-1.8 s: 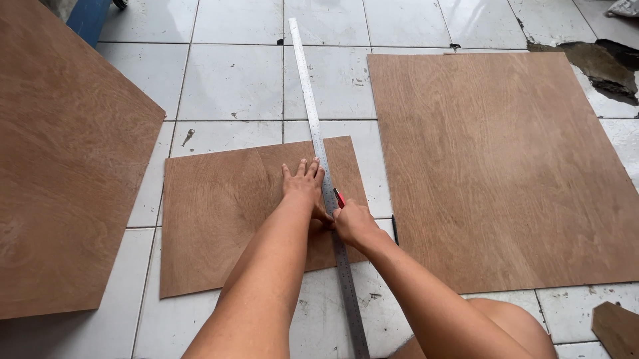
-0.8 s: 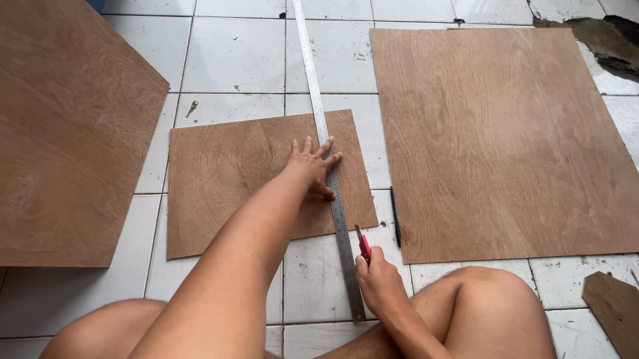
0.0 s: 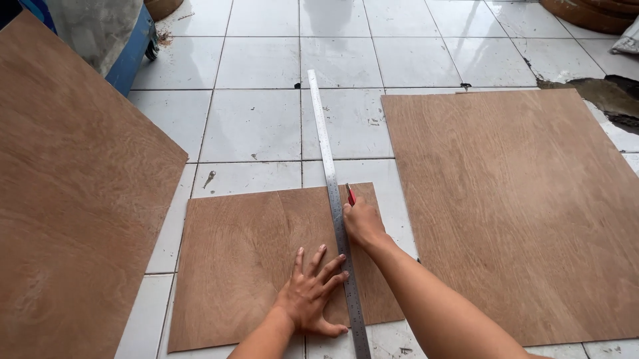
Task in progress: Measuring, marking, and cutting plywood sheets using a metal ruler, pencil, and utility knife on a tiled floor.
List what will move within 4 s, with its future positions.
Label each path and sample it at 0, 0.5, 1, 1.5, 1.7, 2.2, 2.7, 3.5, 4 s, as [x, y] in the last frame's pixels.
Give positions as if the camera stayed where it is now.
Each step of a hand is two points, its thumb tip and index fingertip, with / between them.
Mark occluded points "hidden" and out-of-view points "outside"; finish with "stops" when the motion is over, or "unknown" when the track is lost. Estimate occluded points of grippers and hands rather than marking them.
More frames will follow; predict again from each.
small plywood panel: [262, 264] [261, 264] [258, 267] [264, 263] [263, 262] [261, 264] [265, 267] [262, 279] [261, 280]
long metal ruler: [333, 194] [332, 194] [327, 195] [313, 195] [312, 194] [311, 197] [315, 204] [319, 224] [322, 230]
red utility knife: [351, 198] [350, 192] [348, 188] [353, 188] [346, 188] [342, 189] [356, 227] [389, 338] [403, 277]
left hand: [346, 329]/[345, 271] [350, 328]/[351, 271] [352, 327]/[356, 274] [352, 324]/[349, 271] [350, 322]/[349, 271] [353, 321]/[350, 275] stops
right hand: [350, 203]/[354, 209] [349, 196]/[353, 205] [348, 192]/[344, 201] [350, 194]/[350, 201] [345, 195]/[352, 196] [343, 195]/[349, 200] [354, 239]/[364, 239] [391, 358]/[397, 357] [393, 292]/[405, 284]

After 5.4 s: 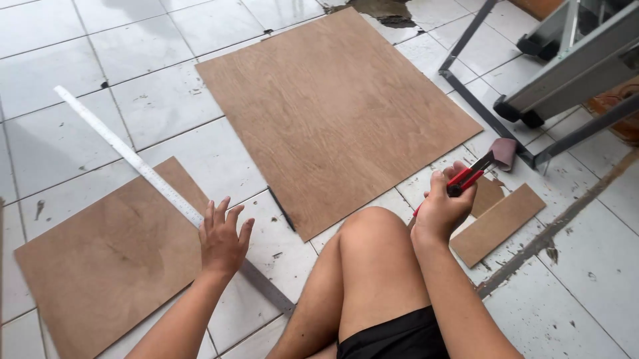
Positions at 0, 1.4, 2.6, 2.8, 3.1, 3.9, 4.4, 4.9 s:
small plywood panel: [118, 254] [160, 204] [153, 199] [146, 197] [122, 201] stops
long metal ruler: [178, 201] [186, 140] [161, 224] [161, 224] [161, 224] [119, 202] [96, 202] [88, 193]
red utility knife: [465, 178] [311, 153] [272, 247] [247, 271] stops
dark pencil: [282, 208] [282, 208] [282, 208] [282, 208] [258, 210] [227, 198] [244, 204] [241, 200]
left hand: [245, 217]/[241, 210] [211, 237]/[178, 212] [178, 263]/[148, 258] [160, 261]/[133, 258] [177, 257]/[155, 247] [109, 278]/[79, 293] [100, 270]/[70, 292] [102, 271]/[73, 291]
right hand: [431, 171]/[450, 171] [303, 165]/[323, 168] [278, 255]/[286, 245] [282, 213]/[287, 198] [273, 230]/[272, 217] [231, 211]/[223, 198] [251, 210]/[240, 209] [247, 208]/[238, 200]

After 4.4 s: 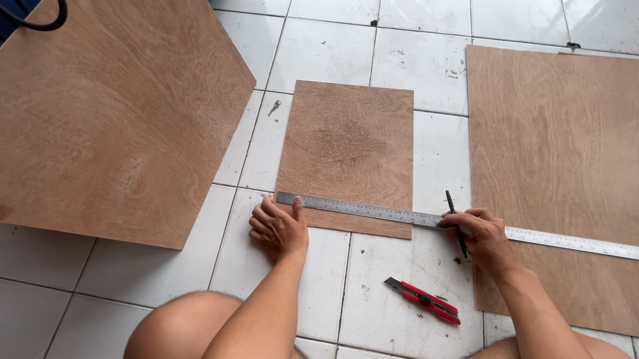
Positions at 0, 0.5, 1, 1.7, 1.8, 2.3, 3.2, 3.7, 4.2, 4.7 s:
long metal ruler: [494, 230] [484, 213] [493, 213] [485, 205] [487, 205] [487, 209] [493, 210] [493, 212] stops
dark pencil: [456, 224] [454, 215] [451, 175] [439, 188] [436, 189] [455, 188] [462, 201] [463, 201] [462, 200] [454, 211]
right hand: [450, 229]/[441, 222] [447, 225]/[444, 212] [437, 181]/[426, 172] [428, 191]/[418, 209] [423, 193]/[416, 208] [453, 169]/[439, 169] [439, 189]/[433, 195] [439, 189]/[433, 193] [438, 189]/[433, 193] [429, 195]/[426, 196]

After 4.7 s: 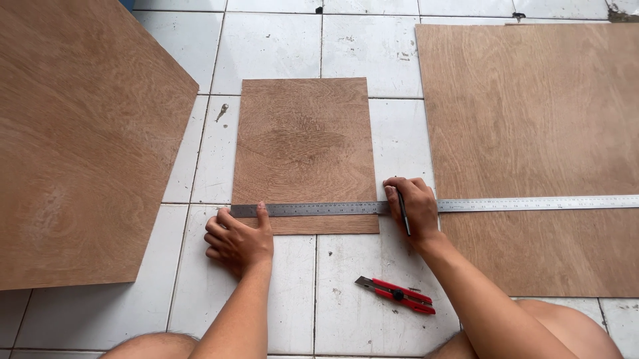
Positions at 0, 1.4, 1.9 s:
small plywood panel: [305, 153] [353, 154] [429, 171]
long metal ruler: [449, 205] [587, 204] [587, 204]
dark pencil: [403, 210] [456, 171] [580, 241]
left hand: [263, 207]/[231, 213] [308, 176]/[291, 186] [346, 164]/[349, 167]
right hand: [388, 187]/[386, 188] [433, 169]/[432, 171] [539, 240]/[520, 231]

